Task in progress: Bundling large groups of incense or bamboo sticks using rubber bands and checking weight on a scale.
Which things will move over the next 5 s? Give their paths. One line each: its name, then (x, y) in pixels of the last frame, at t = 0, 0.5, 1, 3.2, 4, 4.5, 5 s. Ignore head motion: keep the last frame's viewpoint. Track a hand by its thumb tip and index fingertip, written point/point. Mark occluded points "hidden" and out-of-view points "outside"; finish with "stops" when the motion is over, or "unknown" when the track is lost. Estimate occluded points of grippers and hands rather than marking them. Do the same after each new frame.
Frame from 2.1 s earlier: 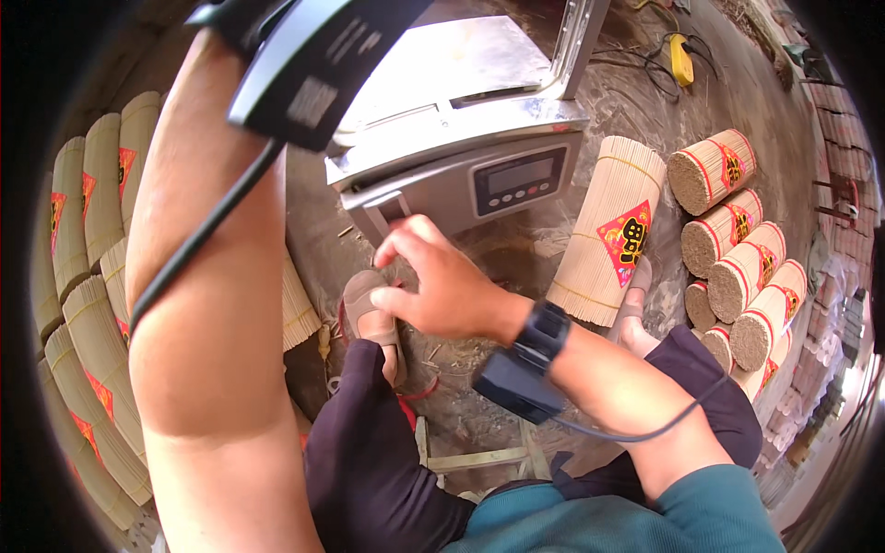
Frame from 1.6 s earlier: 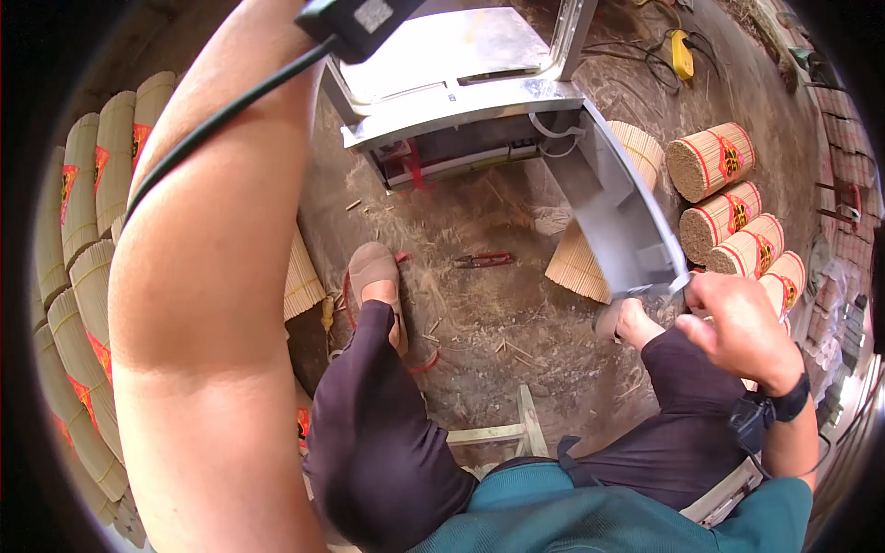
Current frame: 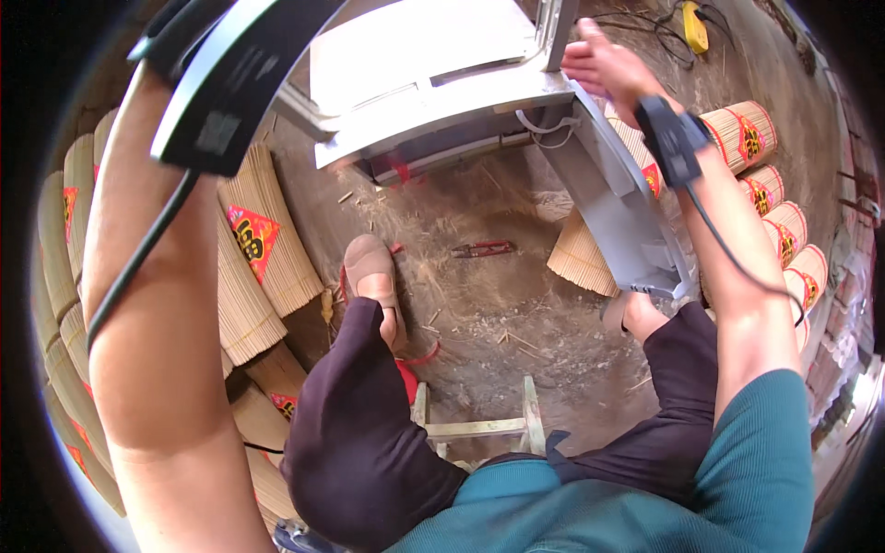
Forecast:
right hand: (567, 41)/(557, 52) (515, 208)/(526, 186) (508, 186)/(515, 160) outside outside outside outside

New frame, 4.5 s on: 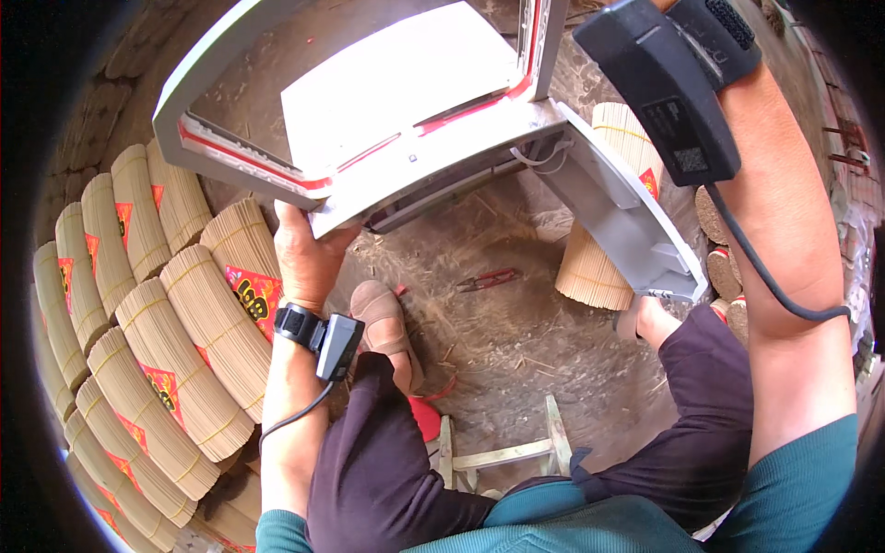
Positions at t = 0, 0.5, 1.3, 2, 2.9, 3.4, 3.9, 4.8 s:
gray banding machine door with control panel: (624, 212) (624, 212) (624, 212) (608, 222) (468, 227) stops
left hand: (359, 213)/(309, 184) (357, 208)/(309, 180) (349, 250)/(305, 227) (646, 336)/(672, 237) (420, 66)/(350, 34) (403, 118)/(342, 73) (451, 174)/(386, 117) unknown
right hand: outside outside outside outside outside (518, 108)/(489, 142) (589, 160)/(587, 178) (608, 552)/(648, 525)

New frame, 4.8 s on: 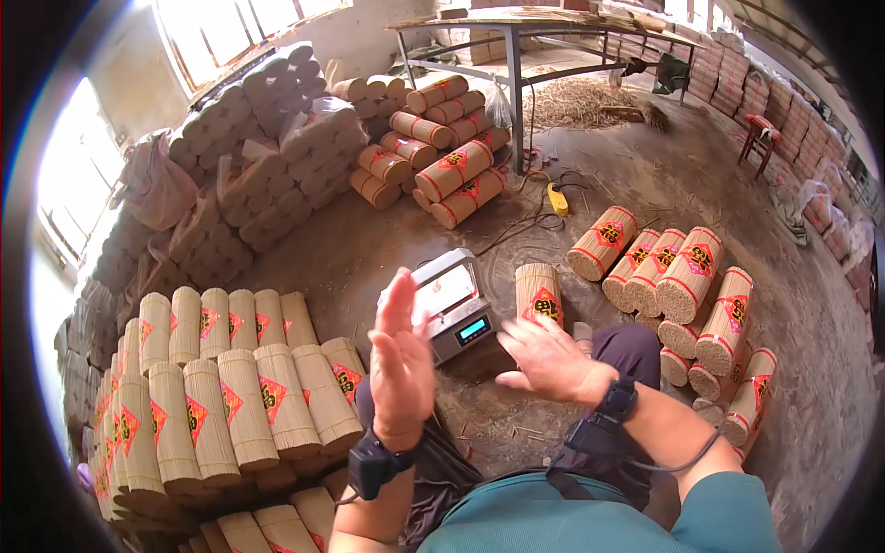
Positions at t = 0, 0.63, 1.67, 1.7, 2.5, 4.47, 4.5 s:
left hand: (382, 339)/(423, 282) outside outside/(441, 534) outside/(462, 525) outside/(443, 500) (518, 308)/(518, 312) (520, 305)/(520, 309)
right hand: (513, 396)/(515, 358) (522, 416)/(512, 403) (526, 411)/(518, 397) (528, 411)/(519, 397) (526, 411)/(518, 397) (562, 285)/(548, 305) (564, 280)/(546, 301)

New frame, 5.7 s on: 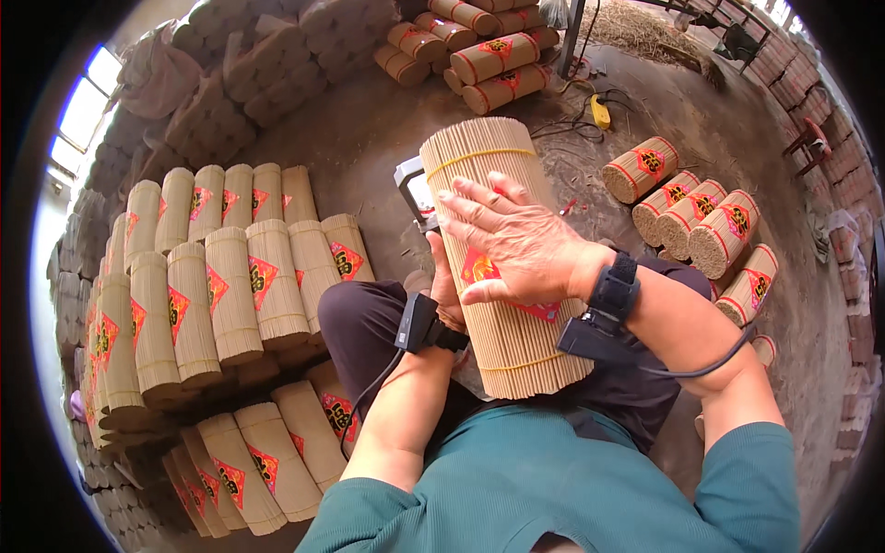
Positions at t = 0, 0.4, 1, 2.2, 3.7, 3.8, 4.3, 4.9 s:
bamboo stick bundle with red diamond label: (505, 259) (508, 260) (503, 274) (475, 244) (481, 243) stops
left hand: (411, 238)/(472, 201) (433, 233)/(502, 226) (466, 248)/(479, 248) (440, 223)/(460, 232) (459, 245)/(478, 250) (467, 252)/(480, 251) (478, 255)/(478, 252) (476, 254)/(476, 257)
right hand: (463, 300)/(446, 207) (568, 191)/(557, 183) (540, 237)/(506, 243) (493, 207)/(476, 217) (502, 240)/(498, 242) (501, 244)/(500, 240) (498, 249)/(504, 242) (497, 252)/(505, 242)

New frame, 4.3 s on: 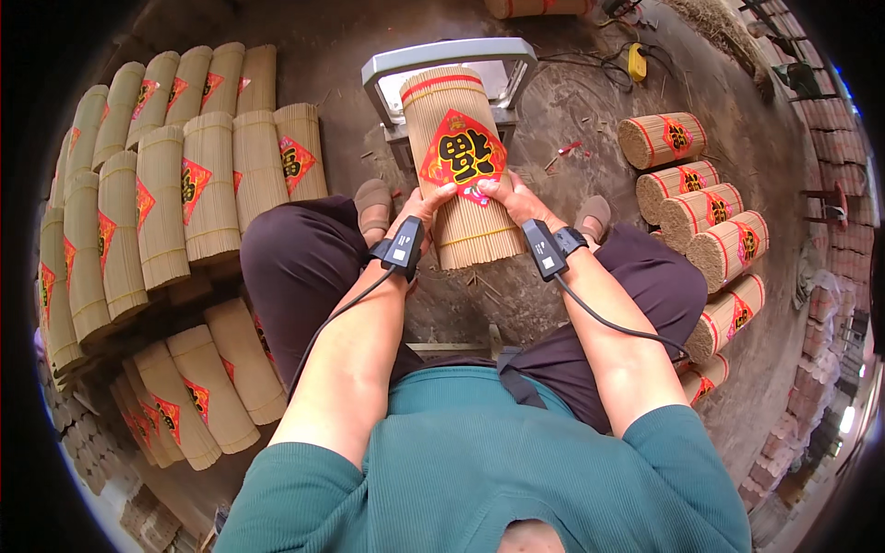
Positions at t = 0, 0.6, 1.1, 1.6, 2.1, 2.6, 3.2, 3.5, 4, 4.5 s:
bamboo stick bundle with red diamond label: (460, 166) (462, 169) (457, 108) (450, 100) (452, 99) (445, 100) (441, 102) (447, 102) (448, 102) (467, 169)
left hand: (453, 186)/(454, 177) (450, 183)/(451, 182) (445, 115)/(448, 123) (438, 106)/(448, 113) (439, 105)/(451, 114) (437, 109)/(442, 120) (427, 121)/(437, 127) (429, 119)/(439, 125) (429, 124)/(436, 127) (445, 181)/(470, 194)
right hand: (479, 184)/(488, 171) (477, 187)/(490, 172) (470, 118)/(481, 117) (460, 107)/(475, 106) (463, 102)/(473, 107) (464, 108)/(472, 112) (468, 132)/(480, 125) (475, 127)/(473, 117) (473, 130)/(474, 119) (490, 196)/(480, 190)

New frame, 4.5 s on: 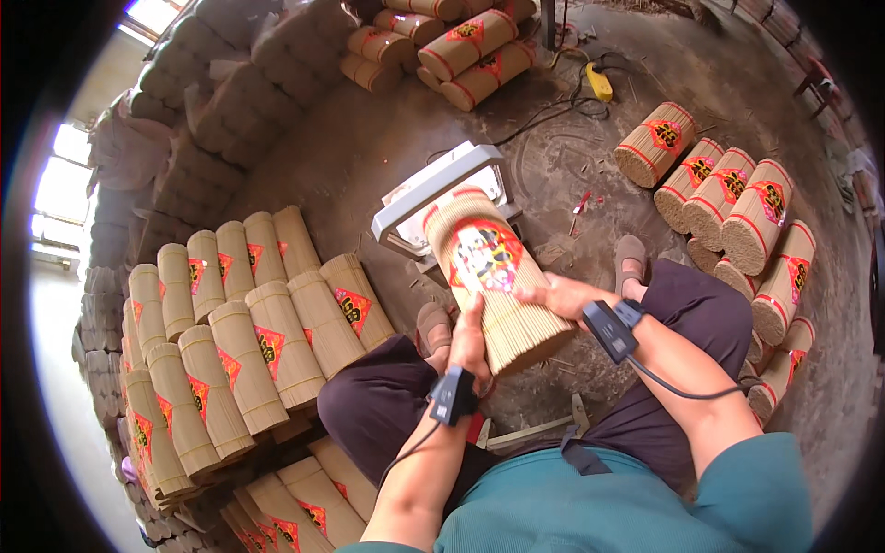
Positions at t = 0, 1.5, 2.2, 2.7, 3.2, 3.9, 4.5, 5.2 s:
bamboo stick bundle with red diamond label: (494, 276) (549, 290) (527, 322) (504, 299) (485, 278) stops
left hand: (479, 295)/(507, 295) (351, 389)/(424, 253) (457, 281)/(501, 273) (454, 270)/(479, 270) (439, 252)/(468, 253) (447, 257)/(472, 258) (440, 248)/(470, 250) (450, 255)/(473, 254)
right hand: (517, 297)/(513, 289) (636, 403)/(635, 302) (568, 289)/(519, 295) (520, 272)/(504, 264) (495, 251)/(487, 246) (501, 251)/(490, 249) (493, 249)/(482, 249) (493, 253)/(493, 253)

